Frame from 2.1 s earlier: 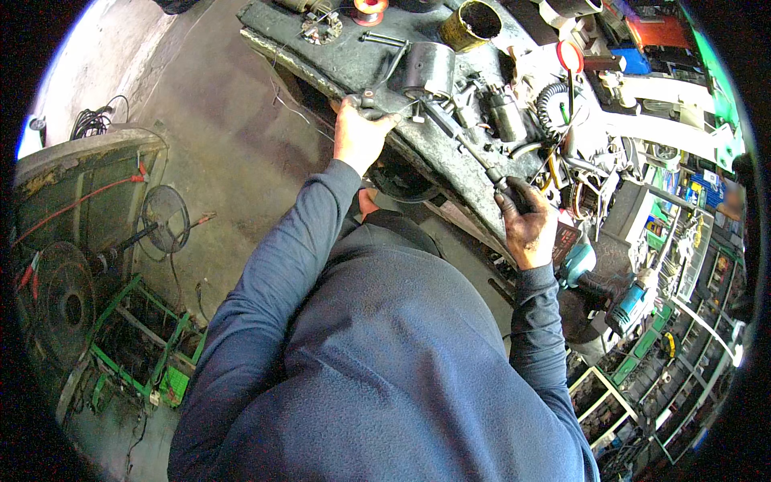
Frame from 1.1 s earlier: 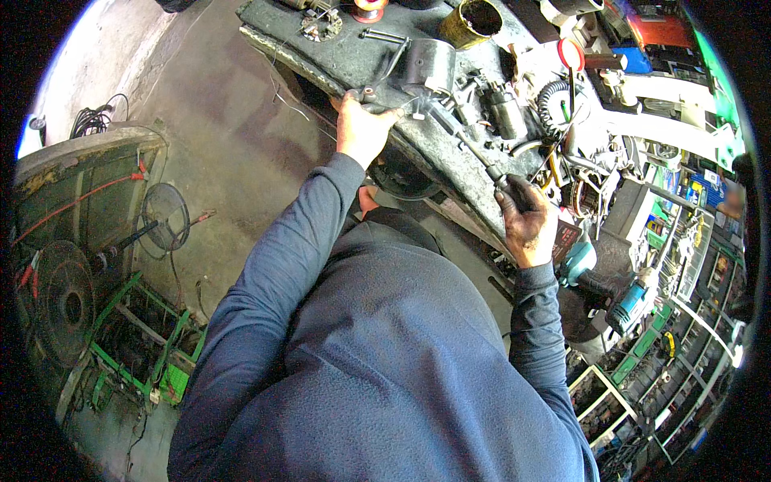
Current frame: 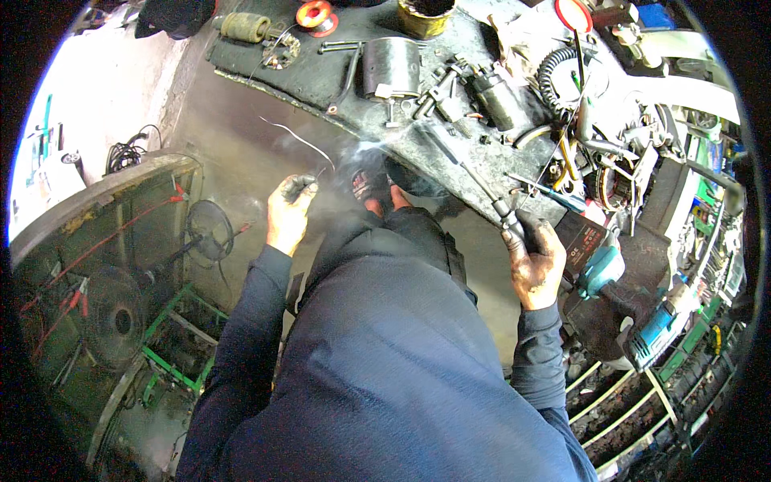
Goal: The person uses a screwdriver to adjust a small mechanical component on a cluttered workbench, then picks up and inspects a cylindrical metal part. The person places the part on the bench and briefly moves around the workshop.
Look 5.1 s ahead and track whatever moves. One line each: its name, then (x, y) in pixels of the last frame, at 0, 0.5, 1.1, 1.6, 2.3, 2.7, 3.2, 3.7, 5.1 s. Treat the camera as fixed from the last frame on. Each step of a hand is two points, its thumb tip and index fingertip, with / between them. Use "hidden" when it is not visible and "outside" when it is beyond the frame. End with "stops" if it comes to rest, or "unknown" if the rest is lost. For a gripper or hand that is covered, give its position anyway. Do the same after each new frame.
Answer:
soldering iron with dark handle: (478, 181) (469, 164) (472, 136) stops
left hand: (315, 187)/(312, 180) (338, 161)/(340, 143) (383, 126)/(365, 117) (386, 122)/(370, 117) (387, 125)/(371, 119) (387, 123)/(371, 117) (387, 122)/(369, 115) stops
right hand: (505, 234)/(517, 214) (500, 215)/(515, 191) (518, 185)/(527, 161) (521, 183)/(530, 157) stops

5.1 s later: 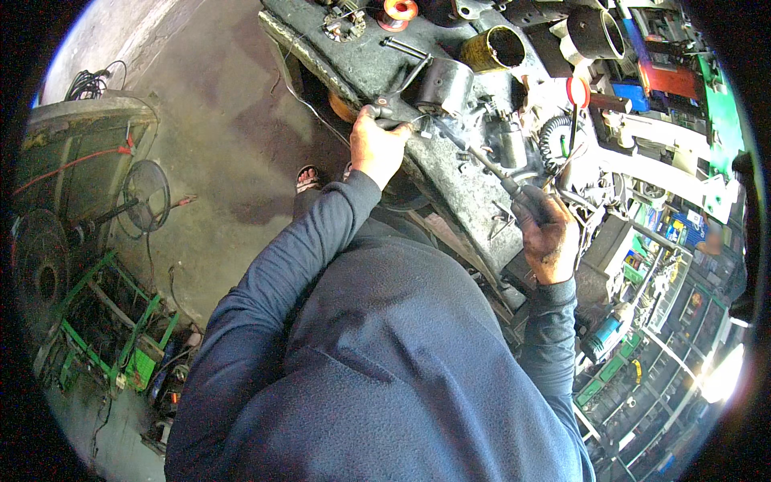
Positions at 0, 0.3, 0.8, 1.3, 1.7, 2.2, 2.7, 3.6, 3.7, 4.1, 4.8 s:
soldering iron with dark handle: (485, 163) (503, 187) (505, 205) (614, 142) (627, 77) (619, 46) (594, 51) stops
thin solder wire: (336, 133) (327, 118) (305, 147) hidden hidden hidden hidden hidden hidden hidden hidden
left hand: (407, 127)/(388, 112) (390, 145)/(381, 130) (298, 193)/(295, 158) (255, 202)/(241, 190) (199, 200)/(195, 195) (198, 169)/(197, 168) (202, 200)/(200, 196) (220, 254)/(218, 254) (215, 238)/(213, 237) (223, 244)/(221, 244) (208, 251)/(205, 247)
right hand: (519, 208)/(530, 190) (521, 227)/(532, 209) (517, 261)/(524, 248) (586, 172)/(569, 168) (595, 84)/(590, 86) (592, 52)/(585, 55) outside outside outside outside outside

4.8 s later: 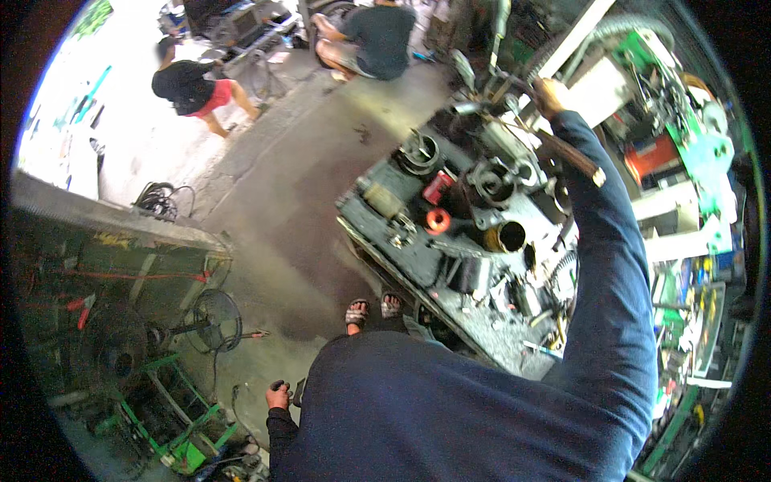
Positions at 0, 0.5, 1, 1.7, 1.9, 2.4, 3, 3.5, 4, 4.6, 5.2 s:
left hand: (286, 382)/(282, 379) (271, 365)/(271, 363) (299, 272)/(301, 267) (311, 338)/(307, 331) (322, 322)/(316, 314) (322, 295)/(318, 286) (338, 280)/(335, 275) (308, 302)/(303, 296) (335, 282)/(331, 277) (318, 303)/(314, 299) (327, 292)/(326, 285)
right hand: (533, 91)/(537, 90) (637, 204)/(655, 187) (410, 442)/(418, 439) (448, 423)/(446, 421) (431, 423)/(429, 421) (429, 414)/(427, 413) (454, 393)/(452, 396) (440, 403)/(439, 403) (453, 398)/(451, 402) (434, 415)/(431, 415) (439, 407)/(438, 408)

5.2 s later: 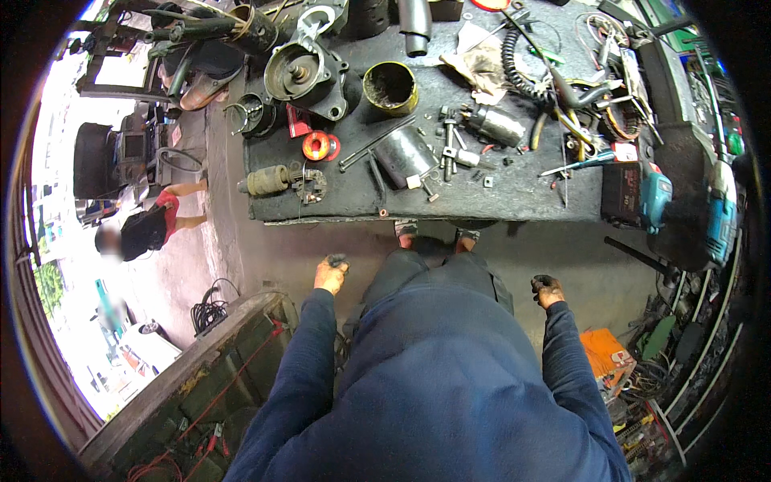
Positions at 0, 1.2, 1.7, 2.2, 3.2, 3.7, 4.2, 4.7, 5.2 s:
cylindrical starter solenoid: (496, 125) (489, 120) (522, 197) (458, 226) (426, 226) (445, 242) (460, 247) (522, 204) (528, 191)
left hand: (345, 265)/(342, 259) (473, 132)/(488, 105) (505, 207)/(512, 158) (459, 232)/(443, 184) (402, 179)/(443, 196) (416, 195)/(441, 210) (430, 201)/(455, 216) (421, 237)/(395, 207) (374, 199)/(397, 143)
right hand: (530, 281)/(531, 281) (527, 308)/(525, 308) (545, 271)/(544, 274) (533, 251)/(536, 251) (456, 244)/(450, 208) (464, 246)/(456, 220) (471, 232)/(467, 219) (497, 213)/(518, 184) (523, 216)/(553, 185)

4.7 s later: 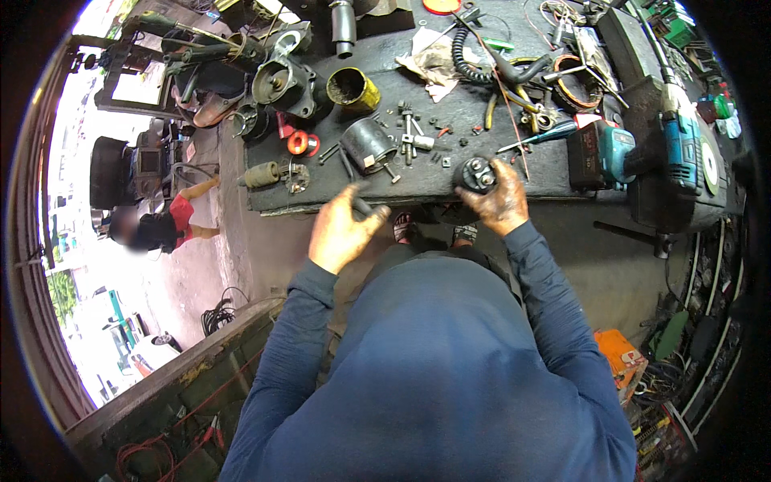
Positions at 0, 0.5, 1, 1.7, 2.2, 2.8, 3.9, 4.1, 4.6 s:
cylindrical starter motor housing: (367, 145) (367, 145) (367, 145) (367, 145) (365, 149) (337, 207) (348, 218) (351, 207) (338, 206)
steel hex bolt: (390, 172) (390, 172) (390, 172) (390, 172) (405, 157) (383, 195) hidden hidden hidden
left hand: (383, 213)/(362, 190) (346, 186)/(360, 134) (385, 207)/(386, 169) (355, 170)/(386, 131) (361, 169)/(380, 122) (369, 233)/(350, 177) (379, 238)/(360, 189) (368, 229)/(343, 184) (342, 231)/(333, 177)
right hand: (459, 191)/(477, 163) (490, 195)/(514, 161) (509, 314)/(520, 307) (512, 293)/(518, 291) (490, 252)/(500, 235) (394, 198)/(400, 176) (401, 220)/(401, 197) (430, 209)/(439, 163) (507, 268)/(515, 246)

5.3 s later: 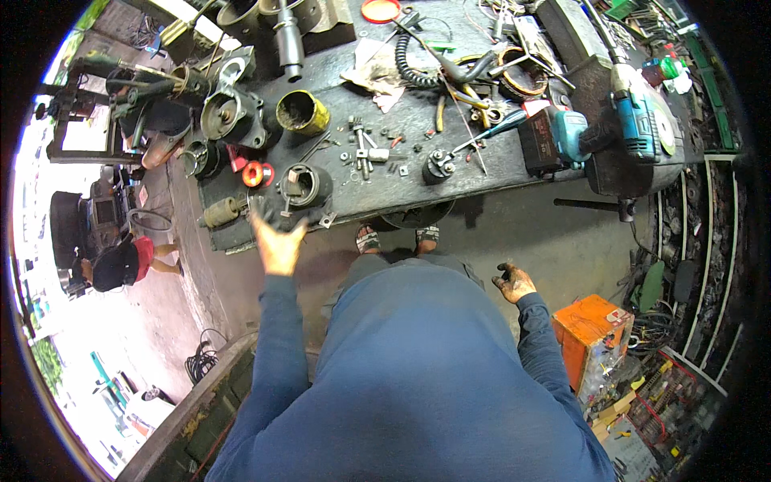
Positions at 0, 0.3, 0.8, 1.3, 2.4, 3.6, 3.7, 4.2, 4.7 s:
cylindrical starter solenoid: (437, 167) (437, 167) (423, 167) (566, 195) (593, 223) (479, 194) (463, 191) (461, 177) (458, 166)
teal cordless impact wrench: (608, 130) (608, 130) (608, 130) (608, 130) (608, 130) (608, 130) (608, 130) (608, 130) (405, 156)
green grinding disc: (664, 128) (664, 128) (664, 128) (664, 128) (630, 108) hidden hidden hidden hidden
left hand: (307, 221)/(258, 193) (362, 227)/(351, 199) (433, 181)/(407, 151) (554, 211)/(517, 151) (579, 226)/(556, 209) (474, 191)/(442, 176) (465, 181)/(434, 166) (476, 174)/(437, 154) (482, 168)/(448, 148)
right hand: (494, 279)/(501, 266) (500, 276)/(507, 265) (518, 286)/(524, 277) (566, 278)/(571, 272) (638, 103)/(643, 96) (587, 42)/(579, 21) (600, 57)/(595, 37) (535, 92)/(532, 75) (412, 158)/(406, 136)

